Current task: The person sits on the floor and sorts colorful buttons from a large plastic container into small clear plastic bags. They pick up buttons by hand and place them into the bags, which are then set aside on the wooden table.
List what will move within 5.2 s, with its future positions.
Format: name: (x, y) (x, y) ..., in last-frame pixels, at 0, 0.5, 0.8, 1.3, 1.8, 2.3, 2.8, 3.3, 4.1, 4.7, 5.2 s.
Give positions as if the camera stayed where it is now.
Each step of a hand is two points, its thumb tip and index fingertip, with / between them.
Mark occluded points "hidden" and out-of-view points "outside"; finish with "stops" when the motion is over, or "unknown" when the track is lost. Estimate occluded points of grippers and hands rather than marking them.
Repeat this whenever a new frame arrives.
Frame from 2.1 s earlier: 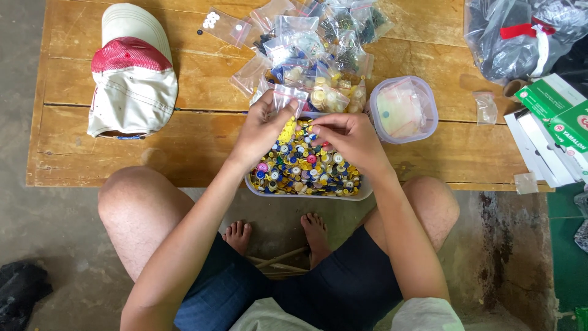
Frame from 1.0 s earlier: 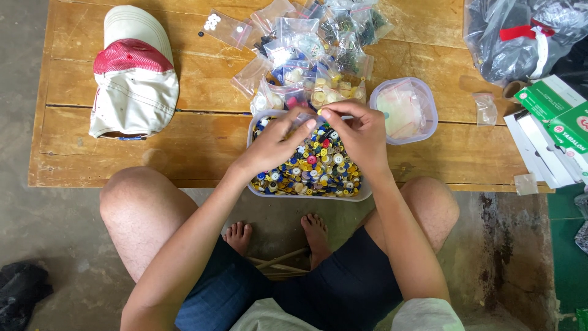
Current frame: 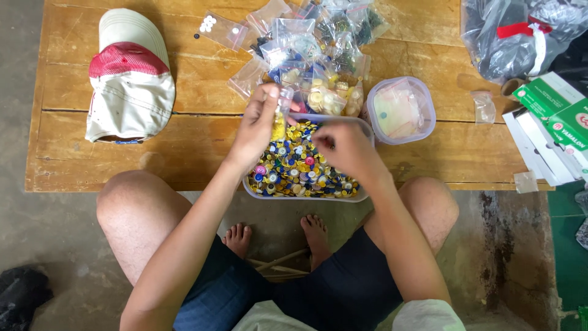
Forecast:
small clear zip bag of yellow buttons: (280, 116) (288, 122) (289, 132) (300, 149) (292, 143) (293, 141) (288, 126) (287, 123) (290, 123) (295, 132) (297, 136)
yellow button: hidden hidden hidden hidden hidden (307, 143) (308, 129) (311, 124) (315, 122) (307, 128) (309, 131)
left hand: (273, 89)/(289, 92) (299, 118)/(299, 116) (303, 139)/(305, 125) (302, 159)/(309, 148) (295, 149)/(297, 146) (302, 145)/(304, 144) (304, 131)/(305, 124) (305, 128)/(303, 119) (312, 125)/(312, 119) (310, 140)/(305, 133) (311, 144)/(305, 132)
right hand: (315, 144)/(311, 142) (313, 151)/(313, 145) (317, 140)/(314, 138) (317, 157)/(318, 161) (313, 159)/(315, 153) (312, 143)/(307, 141) (309, 137)/(309, 127) (314, 131)/(311, 122) (317, 126)/(314, 119) (311, 133)/(303, 124) (316, 130)/(296, 121)

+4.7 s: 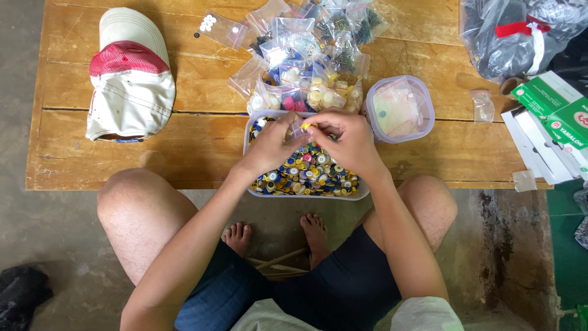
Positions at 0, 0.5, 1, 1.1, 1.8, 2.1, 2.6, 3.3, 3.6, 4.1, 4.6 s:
small clear zip bag of yellow buttons: (295, 131) (297, 134) (280, 112) (272, 120) (287, 120) (277, 119) (271, 112) (270, 111) (274, 114) (293, 125) (270, 118)
yellow button: hidden hidden hidden hidden hidden hidden hidden hidden (302, 134) (310, 120) hidden
left hand: (310, 138)/(305, 131) (310, 142)/(305, 130) (291, 100)/(292, 107) (282, 93)/(287, 104) (291, 104)/(298, 97) (283, 102)/(290, 94) (255, 82)/(285, 89) (253, 83)/(288, 79) (264, 85)/(296, 85) (316, 139)/(312, 109) (273, 91)/(277, 89)
right hand: (310, 131)/(303, 122) (316, 128)/(295, 119) (308, 141)/(302, 137) (300, 159)/(298, 152) (292, 161)/(295, 158) (289, 166)/(289, 166) (284, 167)/(283, 166) (294, 150)/(289, 147) (305, 136)/(298, 132) (315, 117)/(310, 112) (316, 123)/(310, 122)

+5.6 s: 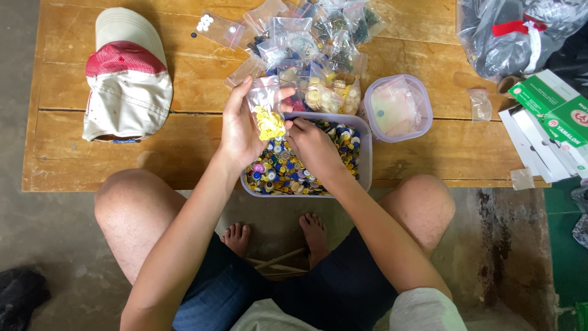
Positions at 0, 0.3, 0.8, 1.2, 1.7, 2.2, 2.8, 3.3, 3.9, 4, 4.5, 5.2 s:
small clear zip bag of yellow buttons: (267, 109) (267, 109) (286, 122) (290, 120) (288, 125) (287, 123) (284, 121) (286, 120) (268, 101) (271, 101) (277, 116) (276, 116)
yellow button: hidden hidden (313, 110) (309, 111) (302, 119) (299, 121) (297, 124) (297, 127) hidden hidden hidden hidden
left hand: (248, 80)/(277, 85) (250, 79)/(281, 86) (294, 110)/(303, 96) (306, 127)/(310, 105) (309, 135)/(309, 122) (308, 134)/(304, 121) (309, 128)/(304, 114) (309, 133)/(304, 111) (288, 101)/(284, 84) (291, 100)/(288, 86) (286, 126)/(279, 120) (287, 124)/(283, 120)
right hand: (288, 137)/(290, 132) (289, 131)/(287, 131) (317, 111)/(314, 104) (316, 116)/(312, 108) (308, 119)/(301, 109) (306, 122)/(294, 115) (300, 129)/(299, 117) (305, 125)/(304, 121) (306, 147)/(300, 142) (306, 138)/(302, 132) (285, 148)/(284, 134) (294, 141)/(291, 130)

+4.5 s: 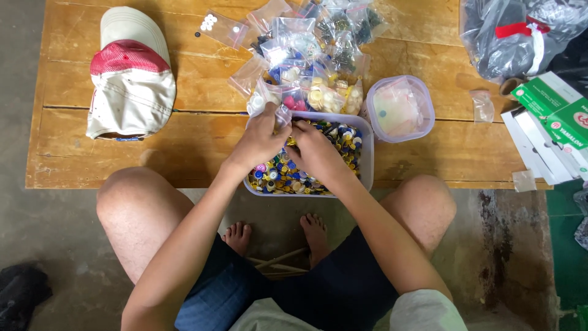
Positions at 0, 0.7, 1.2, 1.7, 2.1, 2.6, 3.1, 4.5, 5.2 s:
small clear zip bag of yellow buttons: (279, 116) (278, 115) (281, 120) (282, 120) (284, 122) (281, 119) (272, 109) (284, 121) (293, 131)
left hand: (288, 126)/(280, 120) (289, 123)/(285, 120) (293, 133)/(290, 118) (295, 133)/(296, 118) (293, 134)/(298, 119) (286, 131)/(293, 117) (281, 120)/(284, 108) (294, 134)/(302, 117) (307, 137)/(311, 133)
right hand: (287, 147)/(286, 134) (296, 141)/(293, 130) (304, 139)/(295, 123) (303, 137)/(297, 125) (304, 132)/(297, 122) (310, 130)/(300, 115) (304, 133)/(290, 131) (308, 120)/(304, 114) (305, 134)/(293, 110)

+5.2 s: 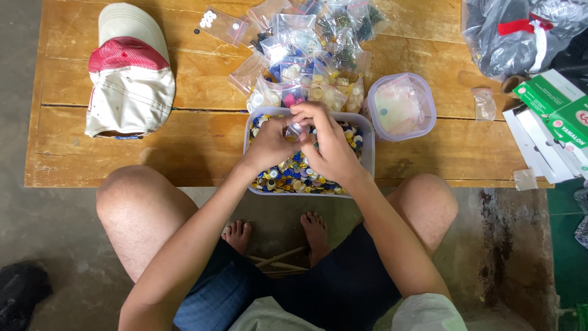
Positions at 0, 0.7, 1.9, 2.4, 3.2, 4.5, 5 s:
small clear zip bag of yellow buttons: (294, 130) (275, 108) (282, 110) (279, 109) (280, 109) (275, 101) (277, 103)
left hand: (307, 136)/(312, 132) (295, 107)/(291, 112) (291, 95)/(298, 99) (287, 93)/(296, 99) (287, 94)/(295, 95) (289, 114)/(288, 100) (289, 114)/(288, 102)
right hand: (306, 133)/(294, 108) (319, 147)/(313, 146) (292, 151)/(299, 146) (294, 141)/(291, 141) (288, 141)/(287, 136) (302, 129)/(301, 122) (300, 142)/(296, 138)

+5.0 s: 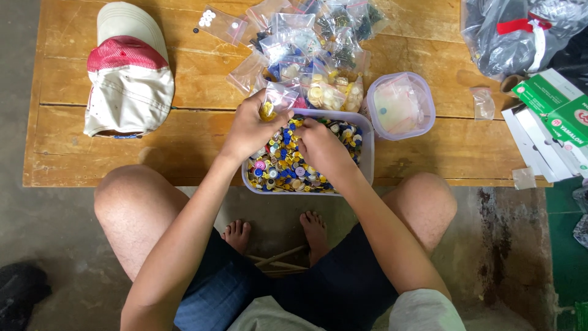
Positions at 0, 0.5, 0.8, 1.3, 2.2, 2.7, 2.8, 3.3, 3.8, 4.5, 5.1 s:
small clear zip bag of yellow buttons: (277, 102) (279, 103) (280, 103) (281, 99) (282, 104) (284, 101) (285, 101) (285, 100) (286, 100) (287, 105) (290, 114)
yellow button: hidden hidden hidden hidden (303, 117) (303, 113) (304, 113) (304, 111) (303, 113) (325, 118) (323, 118)
left hand: (288, 113)/(288, 101) (292, 113)/(290, 105) (291, 115)/(290, 107) (295, 114)/(291, 107) (297, 116)/(296, 110) (303, 110)/(300, 106) (302, 110)/(297, 107) (304, 107)/(299, 107) (303, 104)/(299, 106) (312, 109)/(305, 111) (313, 127)/(312, 107)
right hand: (300, 141)/(295, 138) (295, 141)/(293, 138) (295, 139)/(294, 139) (294, 138)/(292, 134) (306, 118)/(303, 112) (307, 111)/(305, 104) (306, 110)/(304, 104) (307, 110)/(304, 101) (310, 110)/(303, 104) (319, 101)/(311, 107) (319, 103)/(309, 105)

